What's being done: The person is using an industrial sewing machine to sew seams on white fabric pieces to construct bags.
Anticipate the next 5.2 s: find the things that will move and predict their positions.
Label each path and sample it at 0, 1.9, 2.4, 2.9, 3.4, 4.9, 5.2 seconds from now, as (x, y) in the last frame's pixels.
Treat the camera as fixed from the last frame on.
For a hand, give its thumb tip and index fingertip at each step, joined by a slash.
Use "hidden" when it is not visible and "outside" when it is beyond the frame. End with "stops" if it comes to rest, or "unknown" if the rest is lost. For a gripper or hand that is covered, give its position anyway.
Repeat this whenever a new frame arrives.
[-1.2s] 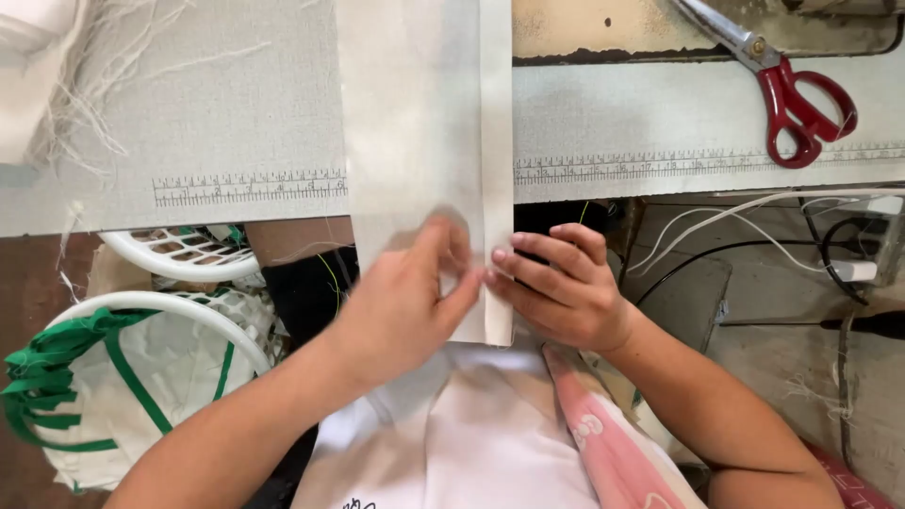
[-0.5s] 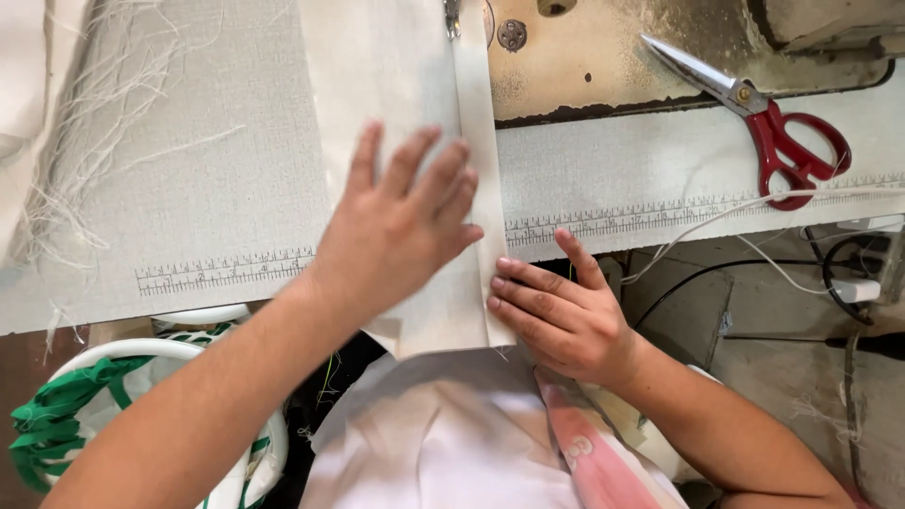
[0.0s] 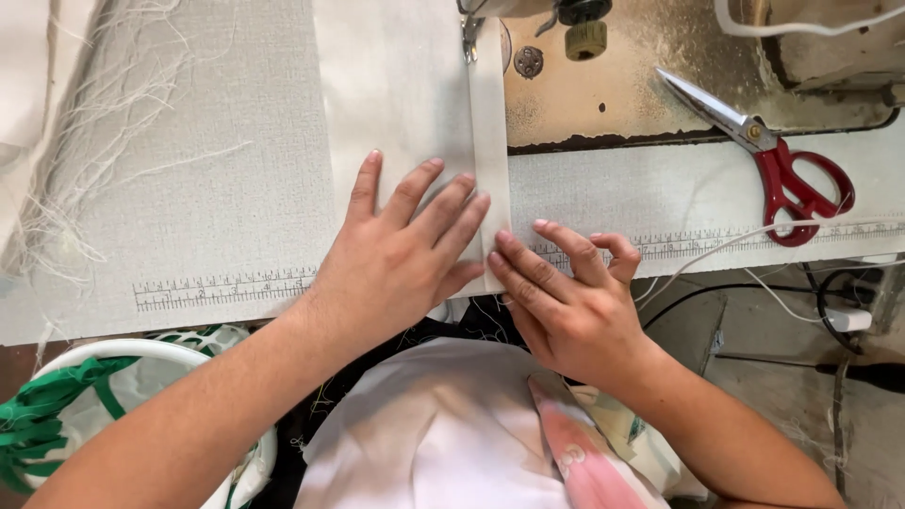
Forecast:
white fabric piece: (410, 120) (377, 26) stops
white fabric piece: hidden hidden (441, 234) (419, 221) (390, 246) (401, 216) (392, 220)
right hand: (508, 287)/(489, 257) (806, 276)/(796, 284) (582, 195)/(584, 138) (604, 189)/(612, 147) (586, 246)/(580, 246) (615, 164)/(616, 165) (619, 170)/(611, 173)

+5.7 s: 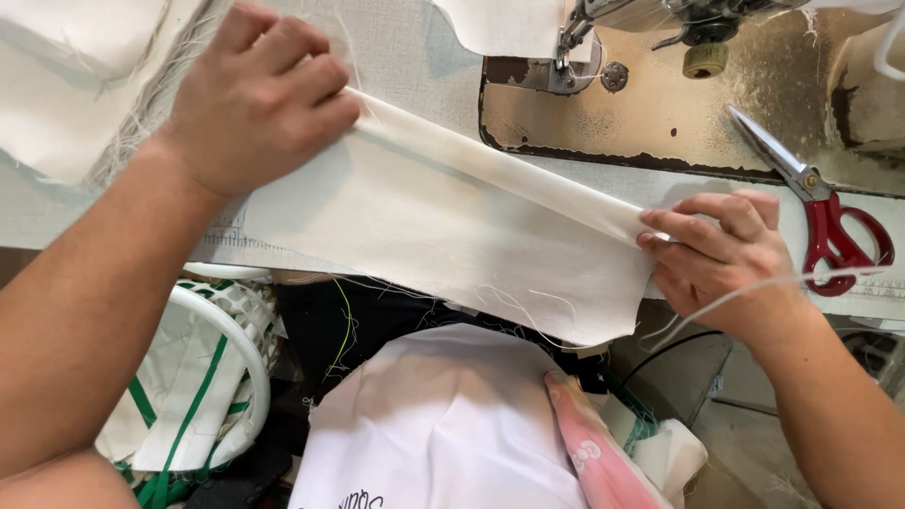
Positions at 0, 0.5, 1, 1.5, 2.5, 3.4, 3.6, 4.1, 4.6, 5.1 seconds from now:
white fabric piece: (452, 219) (456, 214) (475, 231) (491, 195) (505, 181) (497, 237) (499, 220) (513, 217) (524, 160) (513, 141)
left hand: (337, 56)/(327, 106) (491, 144)/(463, 70) (535, 232)/(545, 135) (553, 191)/(560, 92) (524, 336)/(499, 327) (574, 197)/(591, 122) (540, 296)/(569, 222) (559, 255)/(577, 174) (557, 219)/(559, 147) (551, 228)/(555, 152)
right hand: (661, 243)/(644, 244) (562, 371)/(538, 365) (536, 217)/(553, 138) (554, 172)/(569, 82) (846, 201)/(845, 168) (537, 341)/(518, 328) (541, 348)/(521, 332) (556, 358)/(532, 341) (570, 304)/(548, 286) (576, 278)/(553, 264)

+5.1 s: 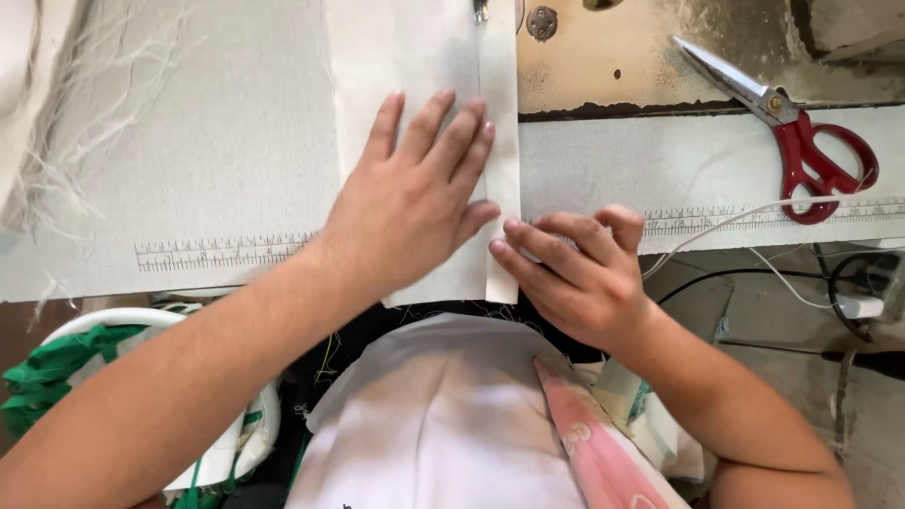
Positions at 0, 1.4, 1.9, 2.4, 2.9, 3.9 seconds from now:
white fabric piece: (424, 120) (421, 79) (417, 16) outside outside outside
left hand: (498, 204)/(489, 122) (496, 237)/(496, 154) (482, 186)/(461, 101) (483, 94)/outside outside (406, 211)/(355, 102)
right hand: (521, 256)/(497, 244) (518, 273)/(495, 245) (519, 206)/(491, 180) (512, 126)/(490, 95) (553, 83)/(517, 41) (506, 251)/(503, 216)

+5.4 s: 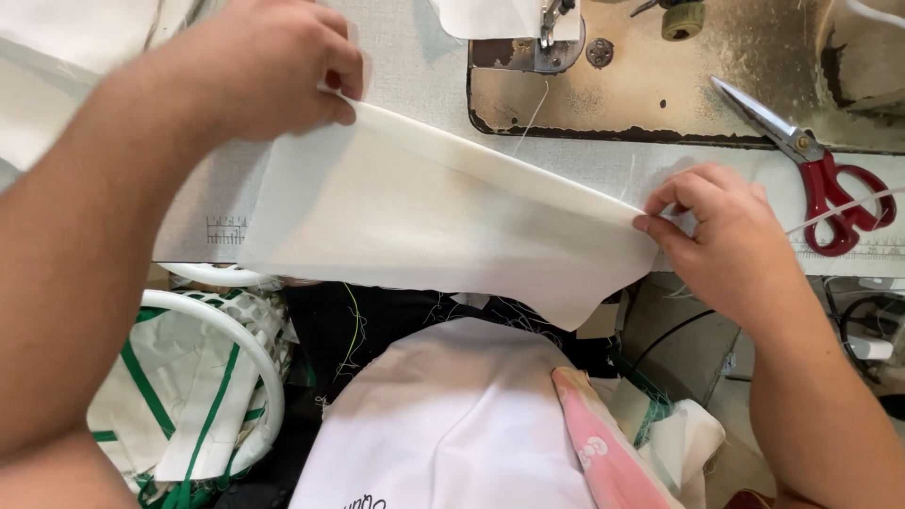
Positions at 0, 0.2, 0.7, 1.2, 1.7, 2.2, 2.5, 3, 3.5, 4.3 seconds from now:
white fabric piece: (452, 212) (456, 210) (449, 208) (443, 229) (442, 226) (483, 219) (480, 187) (481, 176) (480, 174) (479, 202)
left hand: (346, 117)/(352, 113) (346, 89)/(345, 92) (353, 76)/(361, 75) (333, 82)/(334, 115) (346, 109)/(335, 114) (549, 216)/(547, 139) (545, 190)/(551, 112) (546, 155)/(546, 64) (549, 143)/(550, 56) (526, 342)/(503, 327)
right hand: (646, 222)/(655, 222) (646, 217)/(650, 206) (646, 227)/(662, 232) (643, 241)/(642, 250) (612, 275)/(609, 275) (532, 326)/(527, 314) (539, 173)/(555, 95) (542, 132)/(555, 46) (542, 126)/(552, 38) (549, 317)/(541, 316)

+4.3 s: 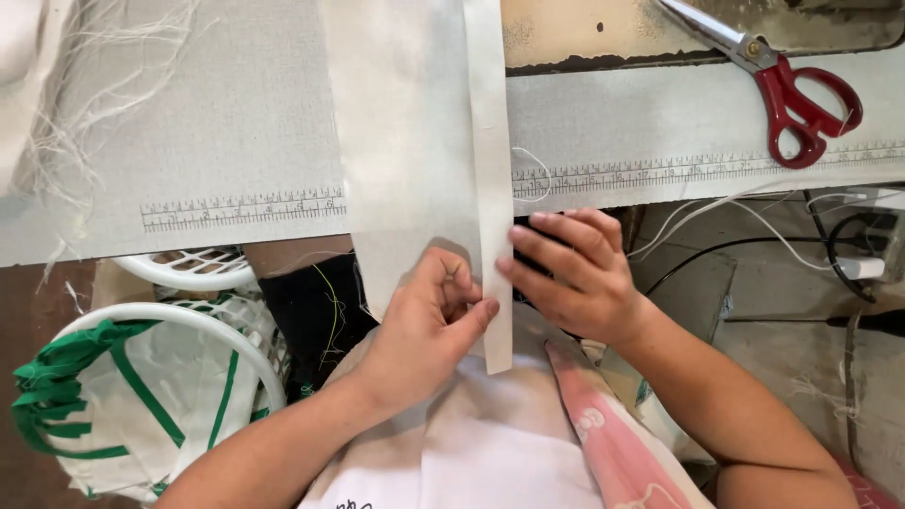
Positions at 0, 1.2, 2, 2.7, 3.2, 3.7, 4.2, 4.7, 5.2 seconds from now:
white fabric piece: (421, 163) (438, 78) (417, 66) outside outside outside outside stops
white fabric piece: hidden hidden hidden hidden hidden hidden outside (410, 143) (408, 156)
left hand: (491, 302)/(466, 289) (493, 109)/(476, 28) (496, 214)/(478, 143) (482, 141)/(456, 46) (474, 50)/outside outside outside (439, 148)/(414, 71) (282, 46)/(283, 32)
right hand: (508, 272)/(498, 272) (507, 184)/(483, 173) (517, 242)/(493, 230) (508, 163)/(487, 138) (497, 87)/(479, 52) (535, 41)/outside (509, 229)/(483, 205) (548, 143)/(540, 120) (598, 114)/(617, 81)

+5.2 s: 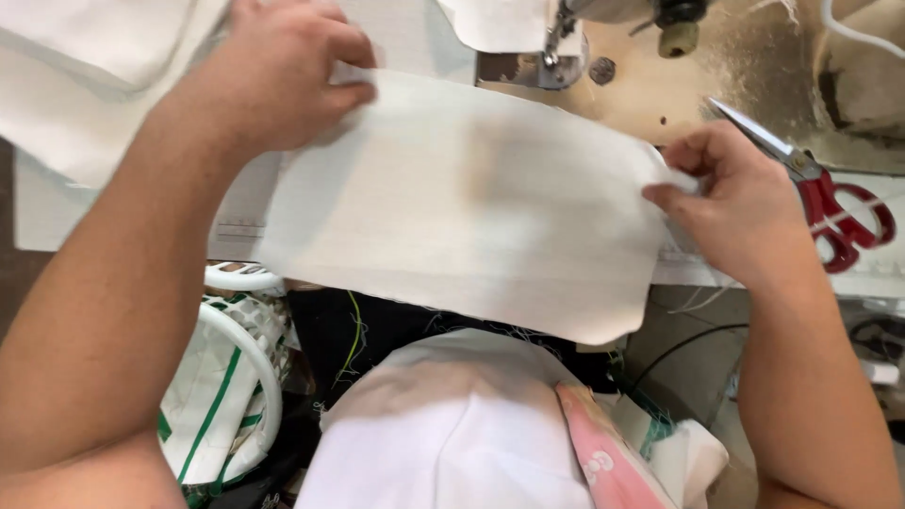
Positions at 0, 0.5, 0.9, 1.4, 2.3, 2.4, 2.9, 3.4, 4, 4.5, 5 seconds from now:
white fabric piece: (467, 205) (478, 214) (475, 225) (482, 217) (444, 231) (434, 232) (483, 195) (480, 180) (484, 177) (472, 201) (491, 226)
left hand: (375, 93)/(376, 79) (352, 80)/(352, 113) (350, 122)/(346, 117) (349, 119)/(345, 117) (351, 130)/(325, 123) (409, 140)/(351, 89) (547, 219)/(542, 142) (543, 200)/(546, 95) (544, 171)/(549, 67) (511, 345)/(491, 336) (537, 296)/(523, 269)
right hand: (649, 195)/(671, 168) (685, 172)/(666, 183) (655, 204)/(669, 195) (684, 183)/(686, 181) (624, 289)/(615, 280) (599, 341)/(583, 329) (563, 209)/(576, 173) (534, 170)/(553, 90) (537, 140)/(548, 68) (593, 313)/(585, 304) (559, 387)/(525, 366)

